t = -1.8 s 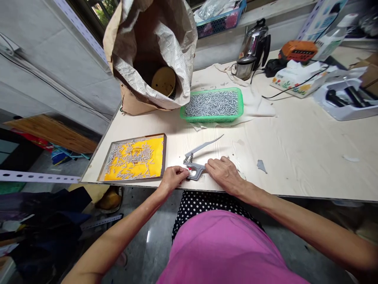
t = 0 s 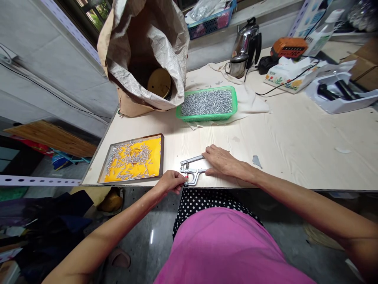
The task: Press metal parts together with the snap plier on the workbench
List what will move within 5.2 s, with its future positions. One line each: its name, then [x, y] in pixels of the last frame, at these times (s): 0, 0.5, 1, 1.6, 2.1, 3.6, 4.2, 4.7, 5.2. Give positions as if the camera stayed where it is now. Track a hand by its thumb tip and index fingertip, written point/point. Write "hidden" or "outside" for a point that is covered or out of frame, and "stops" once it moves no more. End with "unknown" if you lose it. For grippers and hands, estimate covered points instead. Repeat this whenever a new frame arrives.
silver metal snap plier: [193, 170] [201, 167] [203, 167] [202, 167] [192, 164] [189, 171] stops
left hand: [190, 178]/[183, 183] [202, 175]/[203, 163] [204, 174]/[205, 158] [206, 172]/[202, 169] [212, 186]/[213, 173] [154, 165]/[156, 166] [182, 176]/[180, 181] [182, 177]/[180, 181] [183, 179]/[178, 185]
right hand: [206, 172]/[206, 161] [208, 173]/[207, 162] [208, 174]/[209, 162] [204, 170]/[207, 169] [211, 158]/[209, 156] [190, 127]/[187, 125] [200, 176]/[202, 177] stops

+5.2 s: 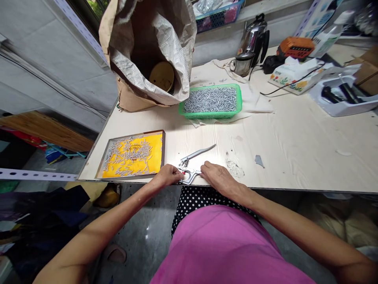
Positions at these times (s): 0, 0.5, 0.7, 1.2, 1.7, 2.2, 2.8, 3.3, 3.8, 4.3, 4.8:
silver metal snap plier: [191, 168] [191, 169] [192, 169] [198, 167] [205, 166] [201, 162] [187, 166] [188, 170] [188, 170] [191, 166] [191, 166]
left hand: [185, 177]/[180, 182] [187, 176]/[179, 182] [187, 176]/[179, 181] [197, 175]/[199, 164] [206, 174]/[205, 165] [204, 172]/[203, 160] [221, 192]/[219, 175] [150, 161]/[151, 162] [153, 157]/[155, 160] [183, 171]/[182, 175] [186, 175]/[180, 180]
right hand: [202, 173]/[203, 174] [204, 177]/[199, 152] [204, 174]/[199, 154] [205, 172]/[199, 156] [208, 173]/[209, 167] [207, 167]/[206, 157] [194, 156]/[192, 155] [173, 154]/[173, 156] [198, 124]/[196, 125] [202, 171]/[202, 172] [202, 171]/[202, 172]

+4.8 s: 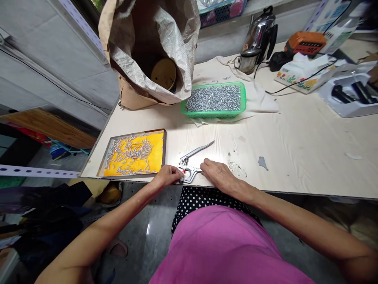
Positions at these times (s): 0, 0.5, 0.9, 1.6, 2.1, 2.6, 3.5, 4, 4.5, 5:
silver metal snap plier: [192, 166] [191, 168] [196, 166] [208, 164] [207, 160] [193, 165] stops
left hand: [186, 175]/[181, 180] [185, 176]/[180, 181] [194, 173]/[195, 163] [211, 167]/[208, 163] [210, 166]/[211, 157] [227, 187]/[226, 172] [146, 164]/[146, 167] [156, 161]/[156, 163] [186, 170]/[183, 174] [186, 174]/[183, 178]
right hand: [203, 171]/[203, 173] [203, 175]/[199, 153] [203, 172]/[196, 154] [214, 166]/[216, 161] [213, 166]/[213, 153] [208, 143]/[207, 143] [198, 112]/[196, 109] [203, 171]/[201, 171] stops

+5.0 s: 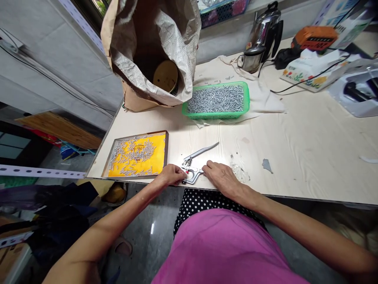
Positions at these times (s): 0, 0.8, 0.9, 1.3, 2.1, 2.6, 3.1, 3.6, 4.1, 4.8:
silver metal snap plier: [194, 168] [194, 171] [195, 170] [208, 168] [202, 162] [194, 166] [188, 170] [188, 170] [194, 166] [199, 165]
left hand: [187, 176]/[185, 180] [187, 178]/[183, 183] [191, 175]/[188, 174] [209, 176]/[212, 159] [217, 175]/[217, 159] [232, 195]/[229, 173] [159, 155]/[162, 157] [159, 151]/[162, 152] [189, 169]/[187, 172] [192, 170]/[187, 174]
right hand: [206, 173]/[205, 173] [208, 173]/[200, 157] [208, 172]/[199, 158] [214, 177]/[214, 159] [219, 159]/[218, 150] [205, 152]/[204, 151] [183, 171]/[185, 171] [202, 109]/[199, 105] [207, 170]/[208, 170] [207, 169]/[208, 169]

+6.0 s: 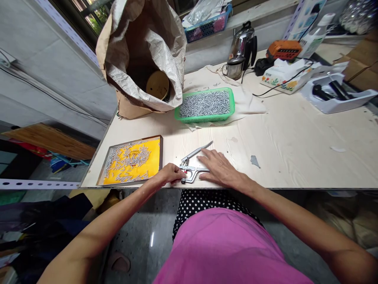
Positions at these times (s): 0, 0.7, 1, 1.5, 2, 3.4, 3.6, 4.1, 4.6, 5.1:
silver metal snap plier: [193, 166] [193, 168] [200, 166] [204, 167] [197, 165] [190, 173] stops
left hand: [190, 177]/[181, 180] [187, 169]/[183, 173] [201, 173]/[202, 158] [208, 170]/[202, 166] [208, 177]/[208, 164] [144, 173]/[144, 177] [148, 166]/[150, 170] [183, 173]/[182, 176] [183, 176]/[182, 179] [185, 179]/[181, 182]
right hand: [201, 175]/[199, 159] [203, 170]/[204, 160] [205, 173]/[204, 159] [207, 169]/[209, 166] [208, 170]/[209, 158] [185, 111]/[183, 113] [189, 108]/[185, 110] [205, 178]/[205, 179] stops

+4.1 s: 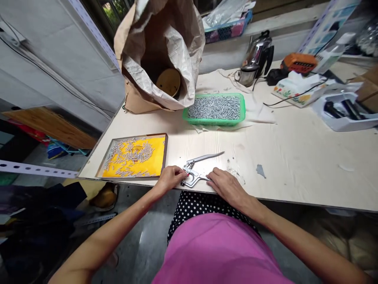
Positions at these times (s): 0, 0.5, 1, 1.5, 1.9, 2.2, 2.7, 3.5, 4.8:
silver metal snap plier: [195, 173] [196, 172] [195, 172] [195, 173] [198, 173] [207, 173] [209, 172] [194, 173] [192, 172]
left hand: [188, 173]/[185, 176] [187, 177]/[185, 180] [189, 179]/[183, 183] [191, 182]/[182, 185] [197, 182]/[197, 174] [207, 180]/[211, 163] [215, 176]/[207, 173] [190, 181]/[184, 176] [165, 161]/[165, 163]
right hand: [209, 181]/[209, 182] [210, 179]/[210, 182] [210, 181]/[210, 181] [208, 182]/[207, 158] [209, 181]/[210, 168] [210, 183]/[213, 165] [209, 174]/[215, 175] [216, 170]/[212, 163] [199, 165]/[195, 163]

